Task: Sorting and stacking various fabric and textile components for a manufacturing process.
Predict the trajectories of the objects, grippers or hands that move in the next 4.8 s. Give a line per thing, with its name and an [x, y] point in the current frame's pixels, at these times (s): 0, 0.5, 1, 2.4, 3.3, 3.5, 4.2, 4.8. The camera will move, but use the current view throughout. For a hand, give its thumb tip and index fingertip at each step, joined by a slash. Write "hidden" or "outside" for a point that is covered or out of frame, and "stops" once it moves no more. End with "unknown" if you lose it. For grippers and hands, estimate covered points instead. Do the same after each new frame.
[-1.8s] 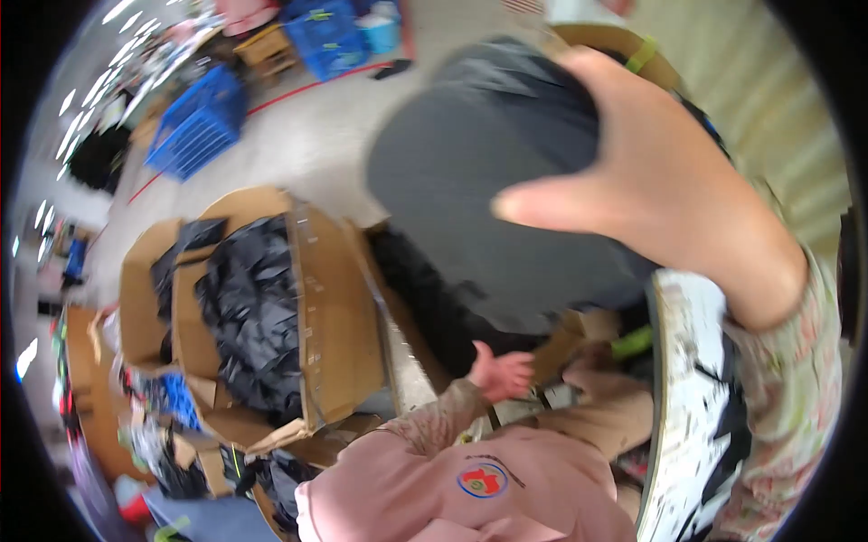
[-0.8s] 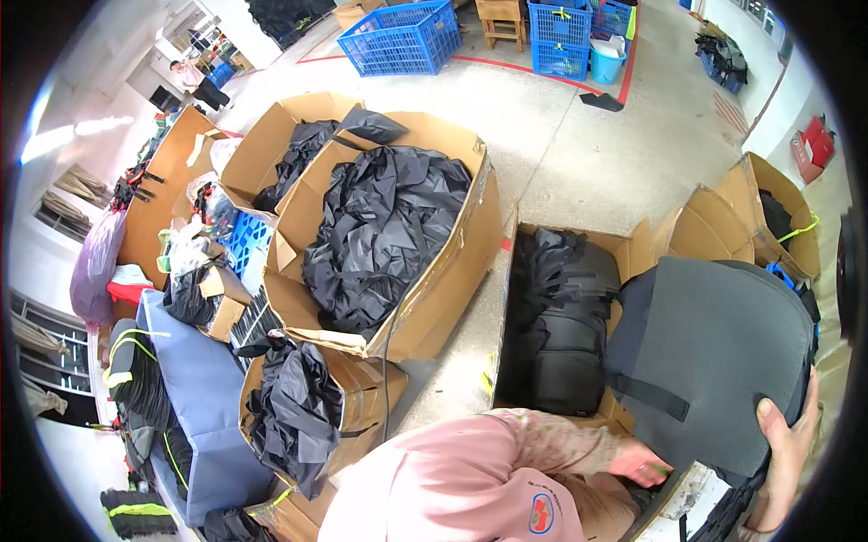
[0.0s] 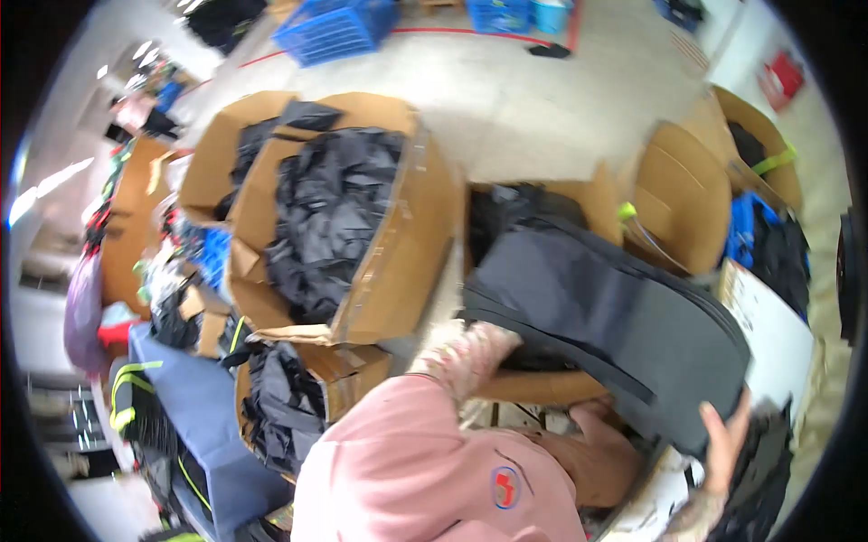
stack of grey pads and black fabric panels: [610, 322] [540, 299] [544, 296] [578, 289] [598, 296] stops
long black fabric panel with strap: hidden hidden hidden hidden hidden hidden [682, 525] [615, 538]
left hand: [564, 305]/[572, 313] [488, 298]/[493, 307] [479, 320]/[478, 328] [566, 292]/[567, 283] [541, 302]/[539, 311] [534, 281]/[536, 289] [674, 359]/[673, 356] [641, 534]/[642, 529]
right hand: [708, 408]/[739, 379] [606, 325]/[636, 295] [590, 353]/[604, 335] [627, 473]/[659, 463] [636, 474]/[665, 460] [630, 458]/[660, 443] [659, 531]/[664, 532] outside/[573, 541]

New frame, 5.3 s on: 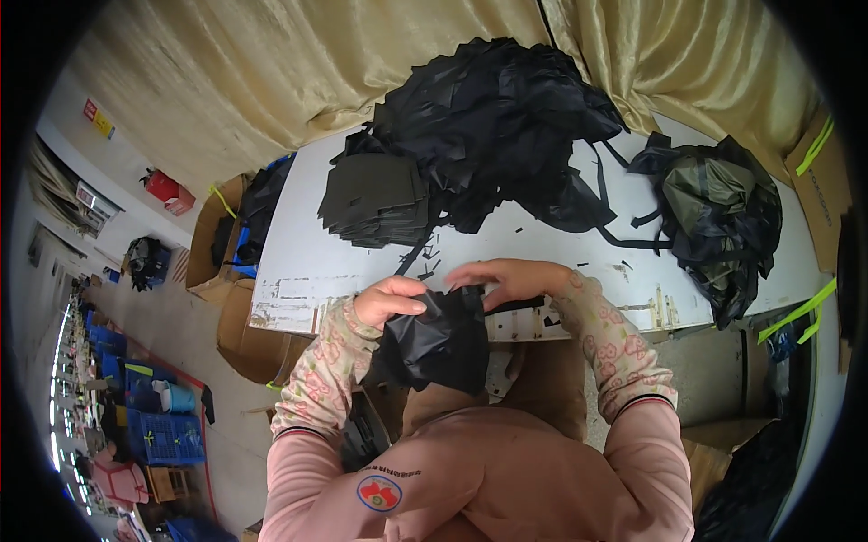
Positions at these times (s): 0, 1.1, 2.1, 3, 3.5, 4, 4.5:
long black fabric panel with strap: [437, 339] [462, 264] [448, 290] [443, 295] [443, 295] [443, 295] [455, 288]
grey foam pad: [372, 186] [372, 186] [372, 186] [372, 184] [437, 225] [458, 233] [527, 288]
left hand: [417, 312]/[438, 305] [342, 279]/[341, 272] [332, 314]/[339, 297] [363, 231]/[358, 205] [404, 271]/[404, 242] [404, 285]/[429, 248] [308, 301]/[302, 297]
right hand: [488, 311]/[450, 283] [593, 209]/[588, 203] [526, 361]/[519, 316] [436, 275]/[433, 278] [419, 259]/[420, 253] [511, 262]/[502, 235] [568, 307]/[572, 297]

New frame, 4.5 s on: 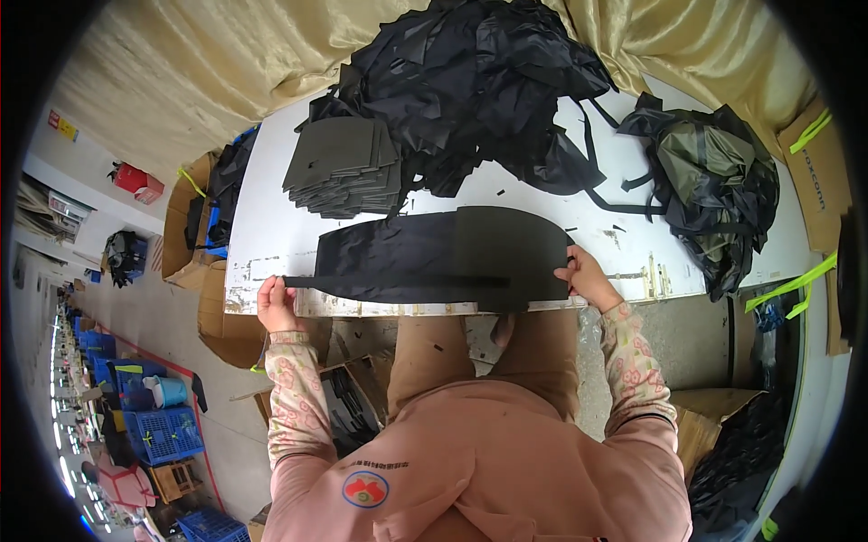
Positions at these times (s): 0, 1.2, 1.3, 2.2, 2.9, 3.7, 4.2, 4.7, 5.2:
long black fabric panel with strap: hidden hidden hidden hidden hidden [562, 134] [562, 134] [563, 137] [385, 80]
left hand: [280, 282]/[274, 278] [496, 292]/[505, 287] [496, 293]/[506, 288] [509, 337]/[519, 291] [518, 346]/[523, 310] [510, 337]/[519, 305] [512, 331]/[520, 293] [502, 289]/[504, 253] [456, 180]/[394, 113]
right hand: [556, 274]/[560, 263] [558, 276]/[562, 261] [557, 276]/[562, 261] [571, 196]/[568, 188] [485, 63]/[465, 38] [476, 143]/[477, 113] [597, 180]/[614, 137] [602, 102]/[613, 104] unknown

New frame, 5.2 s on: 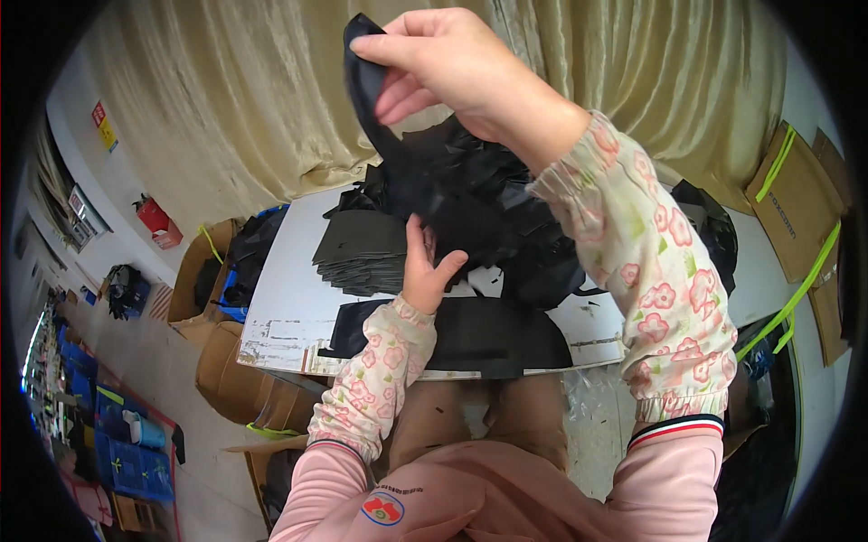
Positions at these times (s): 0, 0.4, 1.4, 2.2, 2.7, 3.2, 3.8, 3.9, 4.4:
long black fabric panel with strap: [427, 183] [407, 223] [443, 336] [449, 335] [441, 338] [429, 336] stops
grey foam pad: [361, 236] [361, 236] [361, 236] [361, 236] [361, 236] [361, 236] [366, 235] [365, 230] [433, 286]
left hand: [469, 256]/[427, 208] [381, 291]/[372, 284] [360, 360]/[362, 353] [358, 358]/[364, 348] [321, 352]/[332, 345] [391, 311]/[407, 294] [346, 270]/[348, 254] [347, 267]/[349, 250] [401, 328]/[403, 297]
right hand: [364, 52]/[376, 72] [457, 63]/[454, 78] [539, 356]/[540, 337] [518, 384]/[509, 354] [510, 403]/[497, 364] [424, 331]/[418, 301] [431, 327]/[431, 324] [432, 321]/[433, 318] [423, 319]/[423, 318]

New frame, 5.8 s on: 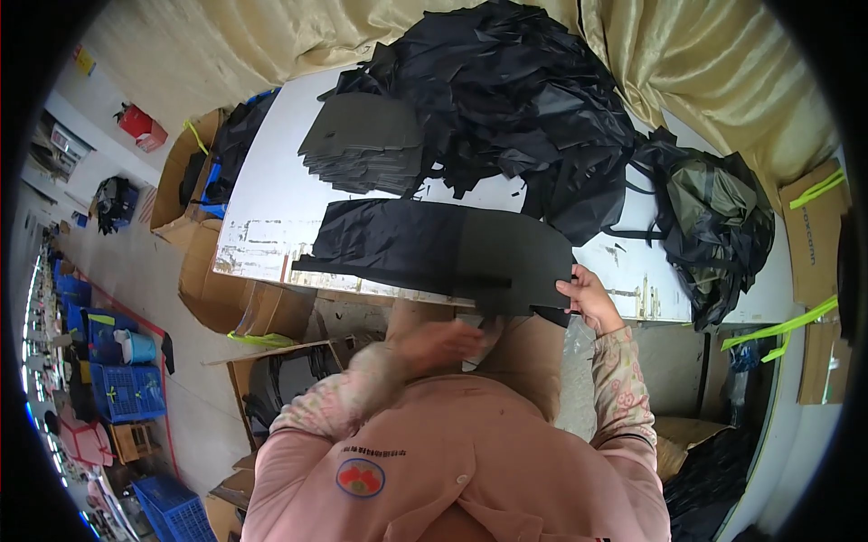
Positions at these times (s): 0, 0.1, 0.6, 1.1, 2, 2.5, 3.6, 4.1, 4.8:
long black fabric panel with strap: [580, 203] [580, 203] [580, 203] [580, 203] [663, 39] [330, 191] [390, 174] [238, 157] [291, 196]
left hand: [458, 319]/[477, 335] [486, 312]/[505, 322] [493, 296]/[500, 290] [492, 343]/[505, 353] [514, 275]/[512, 217] [424, 162]/[436, 139] [455, 181]/[440, 128] [415, 205]/[364, 106] [239, 253]/[231, 242]
right hand: [558, 284]/[559, 275] [560, 283]/[560, 274] [550, 292]/[557, 279] [563, 286]/[573, 270] outside [493, 56]/outside [421, 154]/[393, 134] unknown

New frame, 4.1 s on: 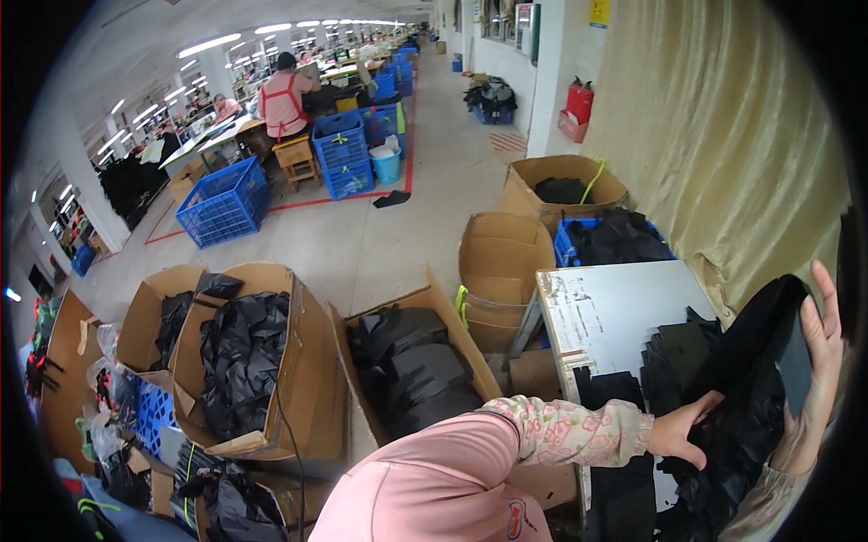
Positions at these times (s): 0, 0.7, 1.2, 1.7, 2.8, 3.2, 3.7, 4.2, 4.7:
long black fabric panel with strap: [743, 400] [702, 413] [630, 483] [627, 484] [634, 486] [663, 492] stops
grey foam pad: [685, 350] [685, 350] [685, 350] [685, 350] [685, 350] [685, 350] [679, 365] [695, 409] [672, 463]
left hand: [699, 472]/[733, 401] [594, 324]/[603, 315] [585, 404]/[594, 403] [587, 410]/[596, 408] [579, 381]/[573, 380] [625, 435]/[635, 430] [645, 357]/[666, 341] [668, 407]/[685, 399] [643, 452]/[662, 446]
right hand: [814, 297]/[818, 264] [751, 469]/[767, 447] outside outside outside/[598, 531] [611, 504]/[651, 487] [629, 476]/[629, 468] [657, 460]/[653, 461] [658, 465]/[657, 465]

